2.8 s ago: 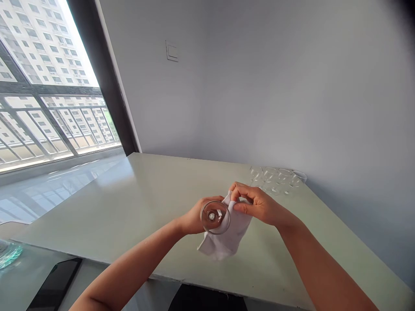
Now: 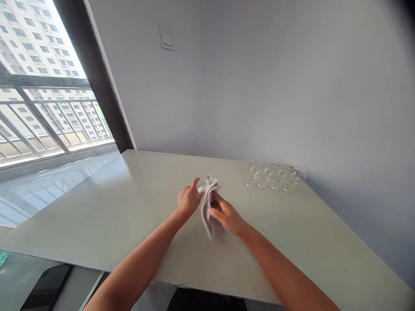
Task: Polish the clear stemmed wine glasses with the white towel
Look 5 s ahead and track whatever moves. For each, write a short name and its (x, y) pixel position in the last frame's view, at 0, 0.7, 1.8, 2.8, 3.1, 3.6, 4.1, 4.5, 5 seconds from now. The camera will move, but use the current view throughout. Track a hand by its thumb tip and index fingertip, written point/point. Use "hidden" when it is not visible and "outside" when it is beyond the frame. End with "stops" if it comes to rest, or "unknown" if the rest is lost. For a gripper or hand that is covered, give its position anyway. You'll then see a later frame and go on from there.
white towel: (210, 209) (219, 208) (245, 187) (217, 190) (215, 205) (210, 212) (208, 212) (198, 233) (201, 237)
clear stemmed wine glass: (206, 188) (214, 207) (209, 187) (211, 188) (218, 189) (203, 191) (198, 190) (187, 181) (204, 188)
left hand: (200, 192)/(198, 180) (212, 212)/(216, 197) (205, 194)/(206, 201) (206, 198)/(209, 195) (209, 197)/(213, 195) (209, 196)/(208, 190) (209, 194)/(199, 185) (195, 184)/(187, 178) (213, 199)/(207, 187)
right hand: (212, 207)/(207, 197) (219, 213)/(218, 216) (246, 198)/(243, 196) (221, 194)/(212, 191) (216, 197)/(212, 197) (215, 198)/(212, 201) (212, 198)/(208, 201) (199, 214)/(197, 212) (208, 198)/(208, 202)

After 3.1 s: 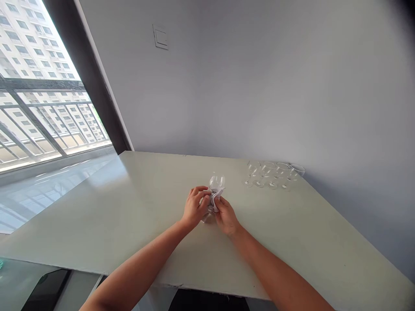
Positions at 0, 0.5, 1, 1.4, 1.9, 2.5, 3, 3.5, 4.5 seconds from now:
white towel: (213, 204) (208, 211) (206, 212) (196, 233) (200, 237) (200, 237) (200, 237) (200, 234) (206, 214)
clear stemmed wine glass: (215, 188) (200, 190) (195, 190) (184, 180) (202, 187) (241, 173) stops
left hand: (207, 196)/(211, 194) (207, 195)/(206, 189) (206, 193)/(197, 184) (192, 183)/(184, 178) (211, 198)/(204, 186) (207, 200)/(207, 195) (201, 193)/(201, 192) (200, 190)/(203, 192) (207, 213)/(207, 197)
right hand: (214, 196)/(210, 196) (213, 197)/(210, 200) (210, 197)/(207, 200) (197, 214)/(196, 211) (206, 198)/(206, 201) (237, 180)/(236, 184) (222, 205)/(225, 211) (204, 212)/(202, 211) (230, 209)/(225, 205)

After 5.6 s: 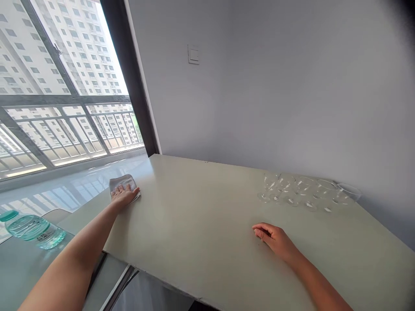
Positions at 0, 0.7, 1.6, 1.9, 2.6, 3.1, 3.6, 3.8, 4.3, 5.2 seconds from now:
white towel: (124, 187) (214, 222) (347, 261) (336, 257) (299, 240) (311, 245) (246, 207) (232, 206) (256, 209) (269, 249)
clear stemmed wine glass: (268, 187) (268, 187) (268, 187) (268, 187) (267, 185) (241, 185) (228, 197) (227, 199) (222, 191) (179, 168)
left hand: (138, 188)/(128, 185) (217, 222)/(219, 213) (204, 201)/(201, 195) (208, 202)/(209, 201) (270, 190)/(262, 182) (244, 193)/(238, 185) (226, 204)/(224, 190) (224, 206)/(225, 192) (224, 199)/(218, 187) (183, 171)/(179, 166)
right hand: (256, 230)/(253, 232) (239, 230)/(228, 226) (347, 259)/(337, 254) (310, 240)/(310, 241) (297, 226)/(286, 226) (292, 228)/(289, 226) (253, 198)/(244, 195) (234, 211)/(230, 196) (267, 205)/(263, 212) (275, 198)/(281, 191)

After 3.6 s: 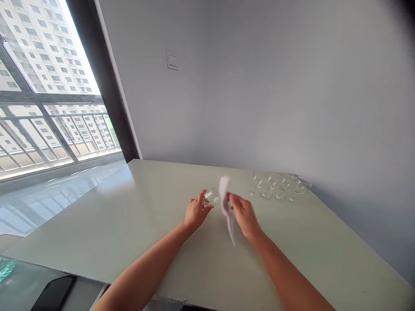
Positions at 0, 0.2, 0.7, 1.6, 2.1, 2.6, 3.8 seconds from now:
white towel: (227, 206) (215, 206) (236, 207) (249, 242) stops
clear stemmed wine glass: (211, 198) (209, 200) (205, 193) (161, 174) stops
clear stemmed wine glass: (257, 184) (257, 184) (257, 184) (258, 185) (241, 182) (174, 186) (154, 180)
clear stemmed wine glass: (269, 186) (269, 186) (269, 186) (269, 186) (269, 186) (269, 186) (253, 187)
left hand: (209, 206)/(207, 192) (208, 208)/(208, 193) (207, 201)/(201, 190) (165, 176)/(161, 172) (171, 190)/(170, 185) (182, 193)/(183, 195) (165, 197)/(165, 191)
right hand: (231, 197)/(225, 195) (216, 210)/(212, 197) (244, 201)/(241, 208) (252, 195)/(257, 188) (234, 191)/(234, 187) (214, 207)/(212, 194) (247, 193)/(246, 193)

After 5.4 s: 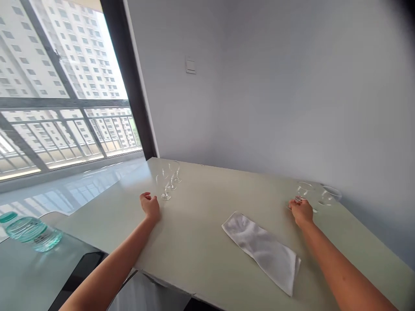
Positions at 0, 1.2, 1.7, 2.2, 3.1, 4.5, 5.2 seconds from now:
white towel: (264, 251) (264, 251) (264, 251) (264, 251) (258, 246) (320, 204) (327, 278)
clear stemmed wine glass: (327, 198) (327, 198) (323, 197) (265, 210) (141, 213) (140, 209) (140, 209)
left hand: (156, 197)/(152, 192) (159, 198)/(158, 197) (148, 204)/(144, 198) (180, 209)/(184, 207) (149, 215)/(152, 216) unknown

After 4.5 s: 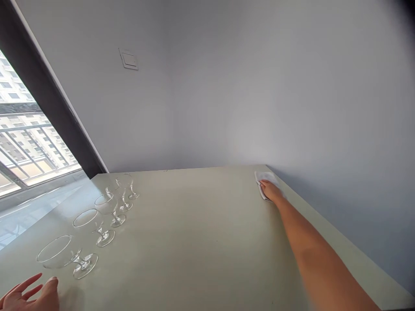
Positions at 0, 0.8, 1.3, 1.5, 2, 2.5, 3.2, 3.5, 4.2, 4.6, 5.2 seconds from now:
white towel: (268, 184) (280, 246) (150, 272) (168, 227) (244, 192) (242, 220) (222, 201) (188, 235) (203, 228) stops
clear stemmed wine glass: (67, 257) (67, 257) (67, 257) (67, 257) (67, 257) (74, 267) (184, 204) (186, 211) (196, 219) (198, 214) (198, 215)
right hand: (259, 184)/(257, 184) (272, 253)/(261, 239) outside/(132, 291) (159, 239)/(153, 231) (239, 196)/(237, 192) (237, 211)/(236, 213) (233, 196)/(231, 193) (192, 229)/(188, 212) (203, 231)/(195, 227) (203, 227)/(198, 222) (200, 224)/(198, 219)

